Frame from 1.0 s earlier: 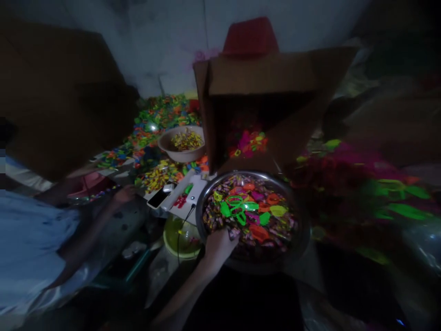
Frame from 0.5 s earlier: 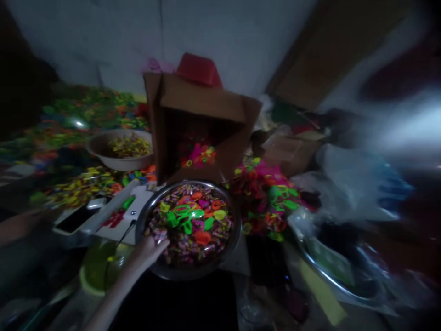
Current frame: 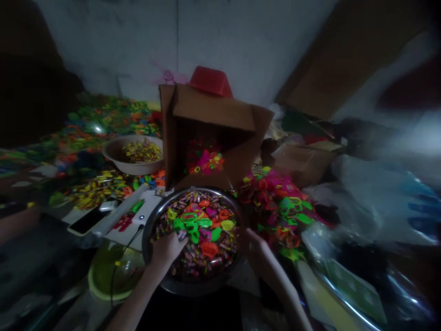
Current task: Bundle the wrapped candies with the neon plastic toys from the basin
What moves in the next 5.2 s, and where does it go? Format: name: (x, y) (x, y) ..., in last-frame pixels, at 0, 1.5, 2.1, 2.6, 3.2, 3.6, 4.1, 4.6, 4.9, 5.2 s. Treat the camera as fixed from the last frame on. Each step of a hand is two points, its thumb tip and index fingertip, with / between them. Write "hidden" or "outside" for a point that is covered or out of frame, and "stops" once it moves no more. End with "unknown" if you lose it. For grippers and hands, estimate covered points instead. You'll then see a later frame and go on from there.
handful of wrapped candies: (181, 237) (195, 252) (188, 246) (188, 263) (196, 264) (195, 259) (200, 272) (198, 280) (198, 288) (198, 299)
orange plastic toy: (209, 248) (222, 247) (227, 254) (209, 258) (220, 252) (222, 258) (227, 273) (226, 282) (224, 286) (221, 296)
left hand: (186, 240)/(180, 245) (193, 265)/(200, 244) (196, 249)/(192, 236) (199, 267)/(194, 256) (189, 272)/(201, 260) (196, 270)/(204, 254) (207, 281)/(208, 271) (201, 290)/(206, 281) (194, 300)/(205, 288) (194, 308)/(196, 305)
right hand: (229, 247)/(227, 242) (224, 246)/(227, 246) (224, 244)/(222, 246) (204, 265)/(205, 258) (214, 256)/(215, 254) (214, 264)/(213, 260) (219, 283)/(218, 267) (220, 297)/(215, 277) (215, 296)/(211, 287) (212, 303)/(211, 304)

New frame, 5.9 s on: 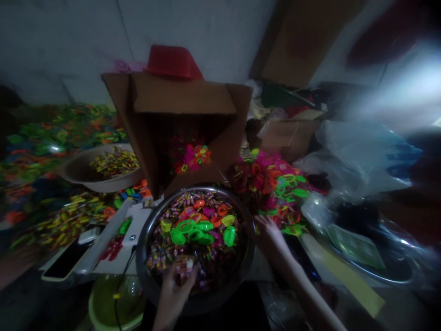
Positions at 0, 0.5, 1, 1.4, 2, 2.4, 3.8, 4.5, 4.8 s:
handful of wrapped candies: (183, 268) (194, 282) (192, 289) (194, 291) (196, 289) (198, 284) (180, 276) (183, 279) (188, 279)
neon green plastic toy: (229, 236) (231, 234) (219, 278) (212, 279) (212, 273) (221, 267) hidden hidden hidden
neon green plastic toy: hidden hidden (201, 240) (201, 240) (201, 240) (201, 240) (201, 240) (203, 249) (203, 254)
left hand: (198, 266)/(193, 265) (198, 286)/(196, 273) (202, 292)/(194, 272) (203, 293)/(193, 271) (202, 289)/(194, 267) (205, 289)/(200, 269) (193, 278)/(190, 279) (199, 279)/(191, 272) (200, 281)/(196, 283)
right hand: (249, 220)/(250, 220) (232, 234)/(232, 235) (211, 288)/(200, 272) (210, 286)/(199, 277) (210, 284)/(199, 273) (213, 287)/(207, 286) (212, 241)/(210, 241) (204, 254)/(202, 248) (204, 258)/(201, 251)

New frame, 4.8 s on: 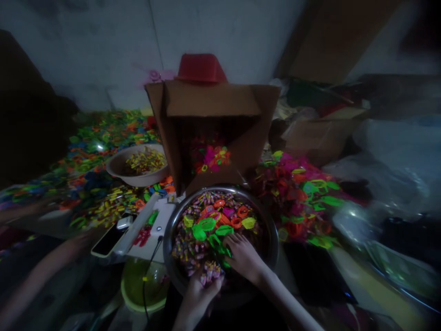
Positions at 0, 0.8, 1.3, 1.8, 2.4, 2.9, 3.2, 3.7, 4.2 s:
handful of wrapped candies: (211, 272) (212, 278) (216, 278) (216, 278) (218, 276) (218, 278) (216, 278) (204, 266) (208, 263)
neon green plastic toy: (226, 250) (238, 272) (231, 263) (237, 261) (233, 265) (234, 276) (240, 280) (278, 182) hidden
left hand: (223, 275)/(217, 278) (227, 278)/(222, 272) (228, 278)/(222, 264) (224, 280)/(220, 269) (228, 279)/(223, 270) (229, 282)/(225, 272) (233, 282)/(228, 268) (219, 262)/(216, 265) (219, 267)/(214, 260)
right hand: (225, 255)/(222, 248) (233, 279)/(228, 265) (232, 273)/(220, 262) (231, 279)/(220, 267) (230, 279)/(224, 274) (230, 281)/(235, 288) (234, 283)/(236, 288) (296, 203)/(297, 190) (258, 224)/(251, 223)

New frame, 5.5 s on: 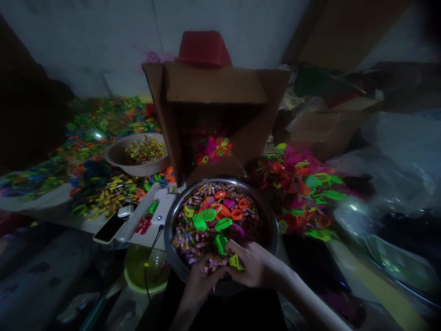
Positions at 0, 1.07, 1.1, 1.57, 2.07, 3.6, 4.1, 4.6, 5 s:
handful of wrapped candies: (212, 265) (218, 277) (218, 277) (220, 277) (212, 265) (215, 267) (214, 265) (215, 265) (217, 268)
neon yellow plastic toy: (236, 263) (238, 275) (238, 274) (238, 267) (305, 160) hidden hidden hidden hidden
magenta plastic toy: (238, 230) (238, 230) (238, 230) (238, 230) (238, 230) (238, 251) (236, 258) (234, 259) (233, 262)
left hand: (229, 266)/(224, 262) (230, 285)/(233, 267) (230, 285)/(233, 266) (232, 281)/(234, 270) (226, 263)/(220, 268) (227, 268)/(225, 268) (226, 266)/(223, 258) (225, 266)/(222, 263) (226, 268)/(222, 264)
right hand: (227, 270)/(227, 255) (229, 289)/(219, 277) (229, 289)/(219, 277) (232, 284)/(228, 274) (297, 194)/(304, 178) (232, 251)/(228, 242) (230, 257)/(226, 256) (229, 270)/(230, 263) (230, 271)/(226, 262)

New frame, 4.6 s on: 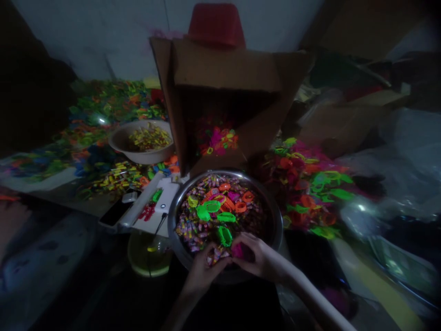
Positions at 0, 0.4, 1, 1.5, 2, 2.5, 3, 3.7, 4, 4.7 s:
handful of wrapped candies: (218, 255) (219, 258) (220, 267) (213, 256) (212, 250) (213, 250) (213, 253) (216, 257) (221, 264) (225, 268)
magenta plastic toy: (238, 250) (237, 253) (235, 257) (282, 212) hidden hidden hidden hidden hidden hidden
orange plastic toy: (247, 197) (247, 197) (247, 197) (247, 197) (247, 197) (251, 205) (233, 234) (244, 249) (245, 252) (245, 256)
left hand: (229, 257)/(225, 253) (229, 259)/(225, 254) (229, 269)/(227, 268) (230, 253)/(224, 255) (225, 247)/(224, 245) (223, 250)/(220, 240) (226, 251)/(222, 247) (228, 256)/(222, 254) (229, 261)/(226, 257) (230, 267)/(230, 265)
right hand: (233, 261)/(233, 254) (233, 261)/(230, 253) (230, 262)/(231, 262) (280, 211)/(271, 216) (250, 206)/(247, 200) (251, 209)/(247, 203) (231, 242)/(226, 228) (234, 263)/(235, 247) (235, 266)/(236, 249) (236, 267)/(233, 258)

